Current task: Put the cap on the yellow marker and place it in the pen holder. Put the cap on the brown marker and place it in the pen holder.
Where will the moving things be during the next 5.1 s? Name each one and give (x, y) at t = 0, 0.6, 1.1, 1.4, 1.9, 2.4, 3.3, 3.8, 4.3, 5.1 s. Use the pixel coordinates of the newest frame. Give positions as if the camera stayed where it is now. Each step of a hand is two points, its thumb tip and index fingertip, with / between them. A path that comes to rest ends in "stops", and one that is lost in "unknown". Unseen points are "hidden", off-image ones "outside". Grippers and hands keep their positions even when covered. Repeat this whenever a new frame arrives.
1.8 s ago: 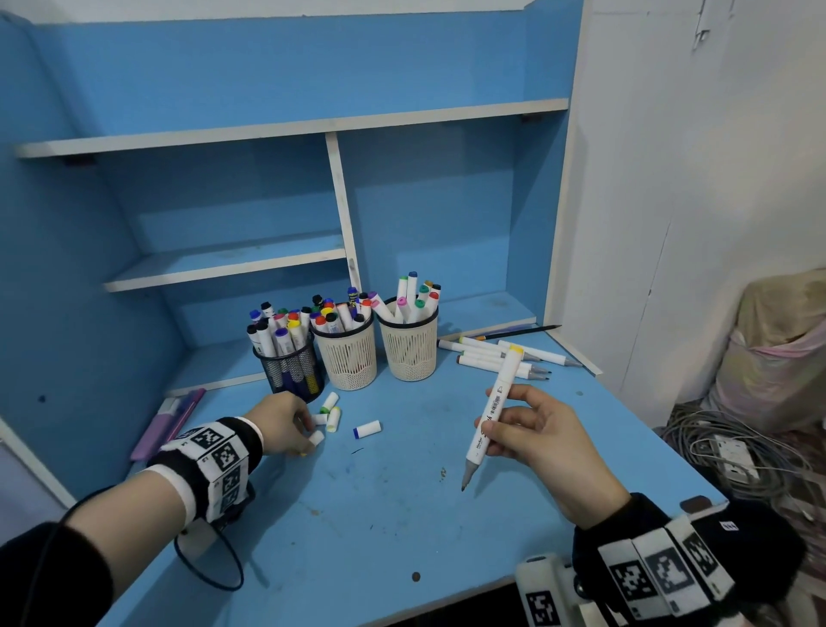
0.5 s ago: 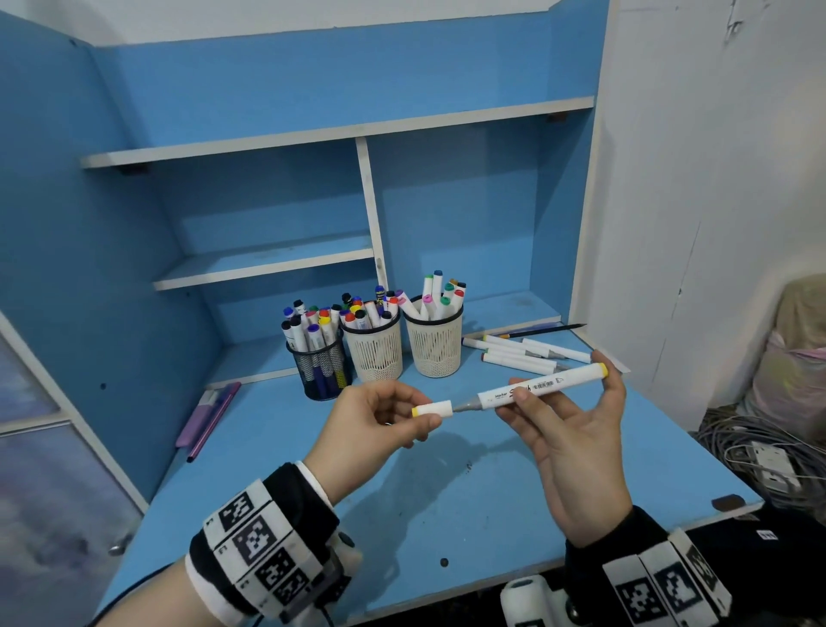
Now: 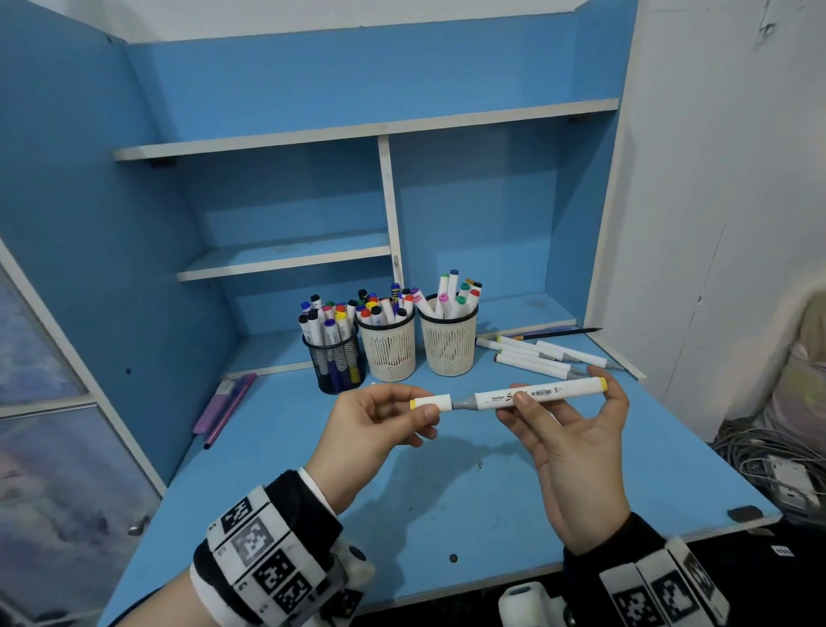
white marker with yellow end: (532, 393) (524, 396) (473, 385) (475, 363) (423, 267) (439, 281) (438, 305) stops
yellow-tipped marker cap: (432, 403) (441, 405) (436, 407) (434, 366) (432, 309) hidden hidden hidden hidden hidden
gray-tipped marker cap: (360, 406) (360, 406) (360, 406) (360, 406) (360, 406) (360, 406) (360, 406) (360, 406) (367, 409) (391, 391)
left hand: (429, 409)/(433, 399) (442, 413)/(452, 398) (449, 414)/(460, 396) (477, 378)/(482, 361) (424, 252)/(423, 215) (443, 264)/(444, 238) (416, 407)/(420, 398) (367, 397)/(369, 386) (363, 416)/(360, 404) (385, 407)/(389, 390)
right hand: (525, 402)/(579, 354) (503, 402)/(578, 358) (497, 372)/(500, 345) (478, 369)/(485, 345) (545, 354)/(531, 348) (555, 367)/(549, 364) (542, 362)/(529, 341) (534, 370)/(525, 338) (519, 385)/(514, 354) (509, 363)/(573, 279)

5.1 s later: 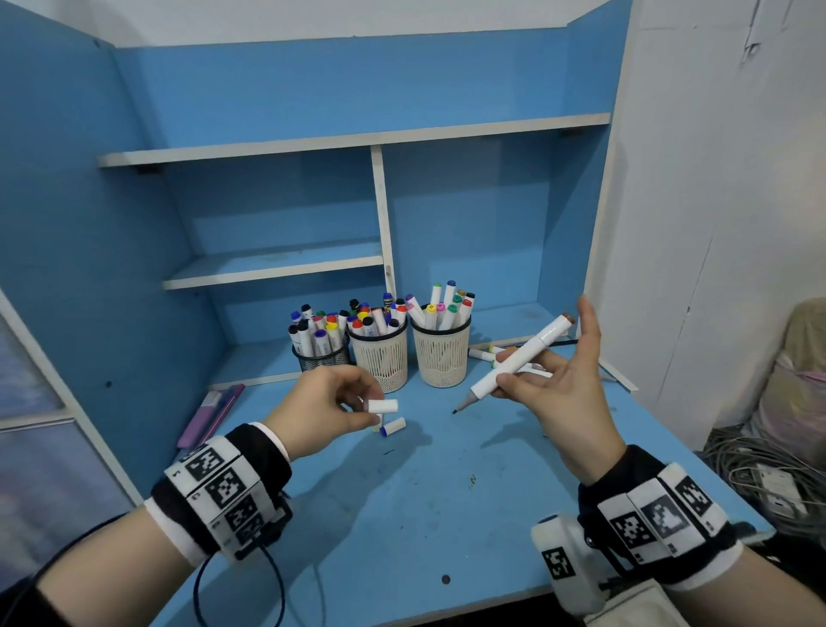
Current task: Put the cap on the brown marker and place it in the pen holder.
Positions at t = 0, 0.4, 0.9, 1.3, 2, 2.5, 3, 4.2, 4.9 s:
white marker with brown end: (519, 361) (523, 374) (574, 394) (580, 413) (624, 450) (586, 451) (557, 453) (581, 465) (577, 468)
gray-tipped marker cap: (382, 406) (356, 475) (326, 464) (358, 437) stops
purple-tipped marker cap: (392, 427) (392, 427) (392, 427) (392, 427) (430, 439) (435, 446) stops
left hand: (376, 422)/(381, 405) (360, 473)/(356, 467) (326, 470)/(314, 472) (358, 427)/(348, 418) (419, 435)/(420, 430) (329, 438)/(340, 424) (204, 508)/(218, 482) (399, 436)/(404, 417) (491, 419)/(506, 404)
right hand: (503, 378)/(567, 293) (507, 391)/(561, 314) (555, 405)/(614, 342) (562, 428)/(622, 357) (606, 458)/(670, 404) (568, 460)/(622, 403) (540, 462)/(594, 404) (569, 482)/(617, 420) (565, 486)/(610, 420)

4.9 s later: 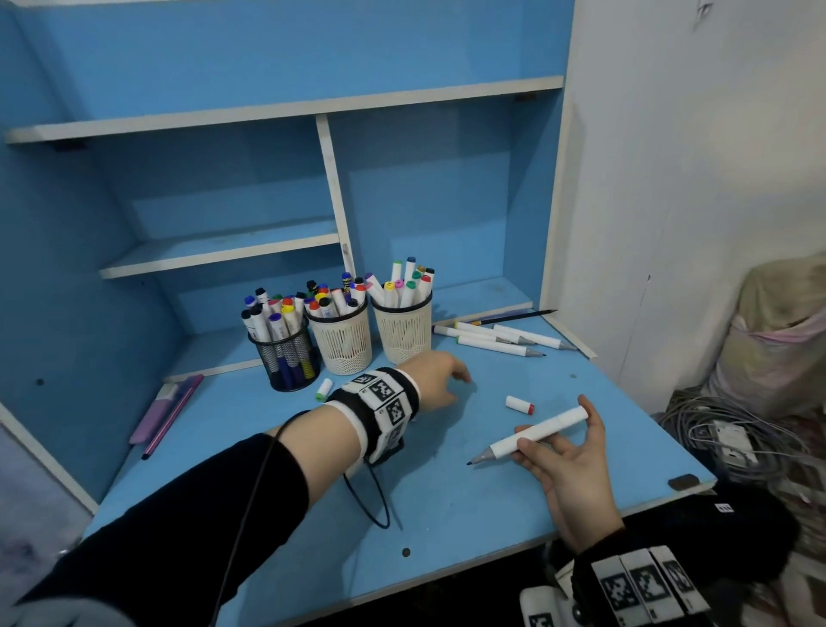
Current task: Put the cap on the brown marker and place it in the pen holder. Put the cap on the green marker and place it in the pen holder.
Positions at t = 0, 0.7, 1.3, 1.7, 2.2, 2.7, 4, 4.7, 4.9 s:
white marker with brown end: (533, 434) (547, 436) (543, 392) (551, 376) (520, 372) (453, 361) (381, 263) (383, 269) (394, 286)
reddish-brown-tipped marker cap: (519, 405) (508, 421) (436, 390) (446, 396) (430, 399) (417, 423) (385, 265) hidden hidden
white marker with green end: (497, 346) (497, 346) (497, 346) (497, 346) (497, 346) hidden (498, 347) (489, 325) (488, 301)
left hand: (453, 393)/(468, 378) (491, 419)/(497, 405) (444, 393)/(432, 376) (450, 392)/(450, 383) (446, 392)/(450, 382) (426, 359)/(426, 342) (360, 231)/(358, 222) (384, 256)/(383, 245) (394, 285)/(396, 281)
right hand: (519, 452)/(566, 386) (530, 449)/(583, 391) (534, 392)/(592, 355) (540, 371)/(609, 336) (505, 372)/(516, 350) (456, 367)/(456, 343) (525, 351)/(510, 343) (511, 343)/(497, 334) (499, 335)/(486, 320)

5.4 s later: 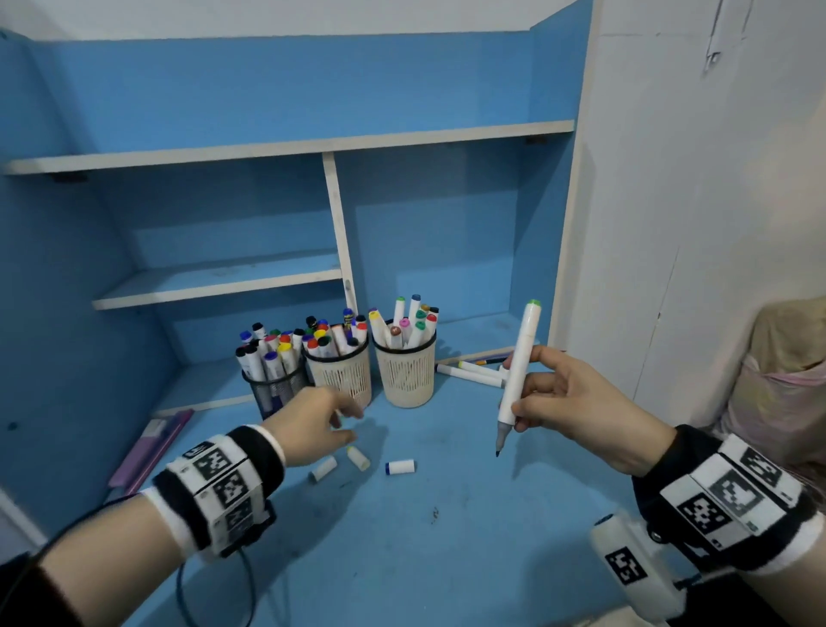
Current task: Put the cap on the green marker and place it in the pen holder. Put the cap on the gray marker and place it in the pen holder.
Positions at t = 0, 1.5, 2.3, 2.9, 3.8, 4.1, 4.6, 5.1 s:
white marker with green end: (518, 371) (483, 407) (494, 398) (463, 419) (413, 468) (382, 379) (374, 314) (384, 323)
green-tipped marker cap: hidden (308, 448) (349, 442) (363, 446) (433, 535) (403, 424) hidden hidden
white marker with gray end: (541, 394) (541, 394) (541, 394) (541, 394) (541, 394) (541, 394) (541, 394) (551, 374)
left hand: (358, 429)/(364, 409) (312, 454)/(324, 444) (368, 442)/(378, 415) (384, 443)/(391, 418) (396, 407)/(403, 377) (369, 333)/(370, 321) (360, 278)/(358, 269) (386, 314)/(384, 307)
right hand: (509, 409)/(496, 370) (480, 405)/(486, 381) (486, 388)/(492, 382) (453, 411)/(456, 393) (410, 456)/(403, 442) (441, 406)/(433, 384) (559, 390)/(553, 381) (572, 386)/(563, 372)

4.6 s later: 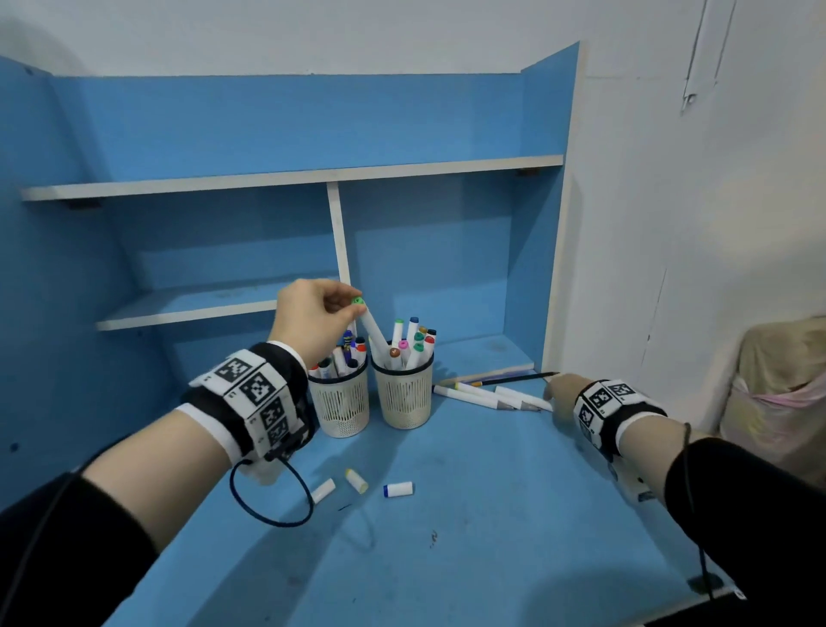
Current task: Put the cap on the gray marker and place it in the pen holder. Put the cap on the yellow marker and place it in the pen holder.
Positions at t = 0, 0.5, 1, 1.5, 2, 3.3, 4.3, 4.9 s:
white marker with green end: (376, 336) (384, 346) (380, 356) stops
white marker with gray end: (527, 398) (546, 392) (513, 351) (447, 392) (422, 422) (397, 404) (344, 313) (367, 316)
gray-tipped marker cap: (323, 491) (323, 491) (323, 491) (322, 490) (351, 454) (389, 408) (369, 344) hidden
left hand: (362, 302)/(359, 293) (386, 336)/(384, 329) (359, 382)/(367, 371) (332, 489)/(332, 475) (363, 466)/(358, 451) (398, 425)/(387, 385) (347, 276)/(346, 257) (369, 307)/(374, 294)
right hand: (554, 410)/(548, 402) (567, 407)/(557, 393) (527, 379)/(510, 360) (467, 405)/(459, 380) (440, 393)/(455, 370) (409, 365)/(424, 346) (491, 377)/(466, 370) (513, 402)/(510, 394)

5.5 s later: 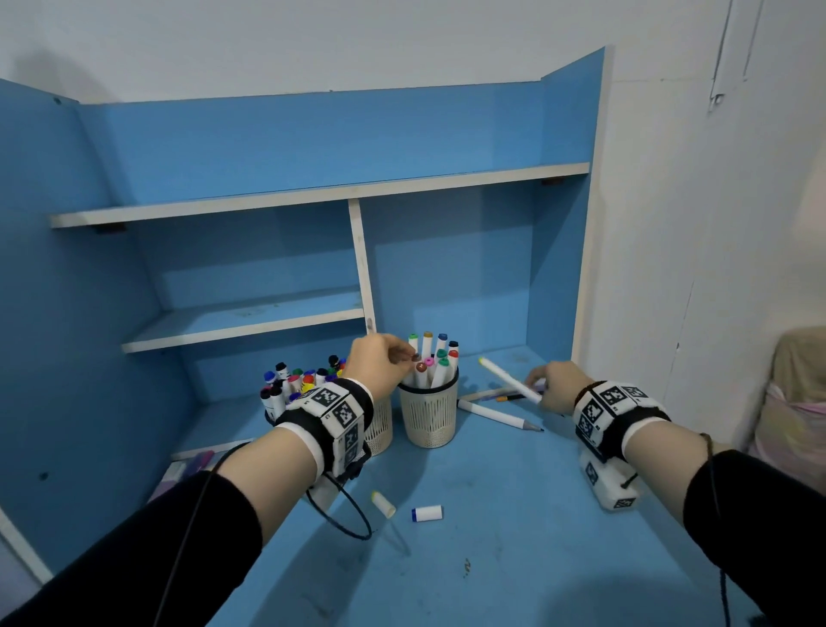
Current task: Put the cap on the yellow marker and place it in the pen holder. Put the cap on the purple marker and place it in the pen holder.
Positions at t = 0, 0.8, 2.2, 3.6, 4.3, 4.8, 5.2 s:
white marker with yellow end: (512, 381) (488, 385) (492, 409) (462, 395) (399, 335) (411, 358) (414, 372)
pale yellow-tipped marker cap: (383, 504) (385, 507) (402, 445) hidden hidden hidden hidden
white marker with purple end: (496, 415) (496, 415) (496, 415) (496, 415) (496, 415) (491, 414) (490, 434)
left hand: (410, 360)/(413, 353) (391, 507)/(391, 496) (421, 456)/(417, 438) (460, 409)/(460, 390) (398, 304)/(396, 272) (409, 330)/(415, 315) (419, 362)/(418, 353)
right hand: (541, 400)/(525, 389) (472, 403)/(470, 390) (486, 401)/(530, 370) (454, 399)/(467, 385) (501, 420)/(491, 404) (517, 429)/(502, 408) (516, 448)/(523, 439)

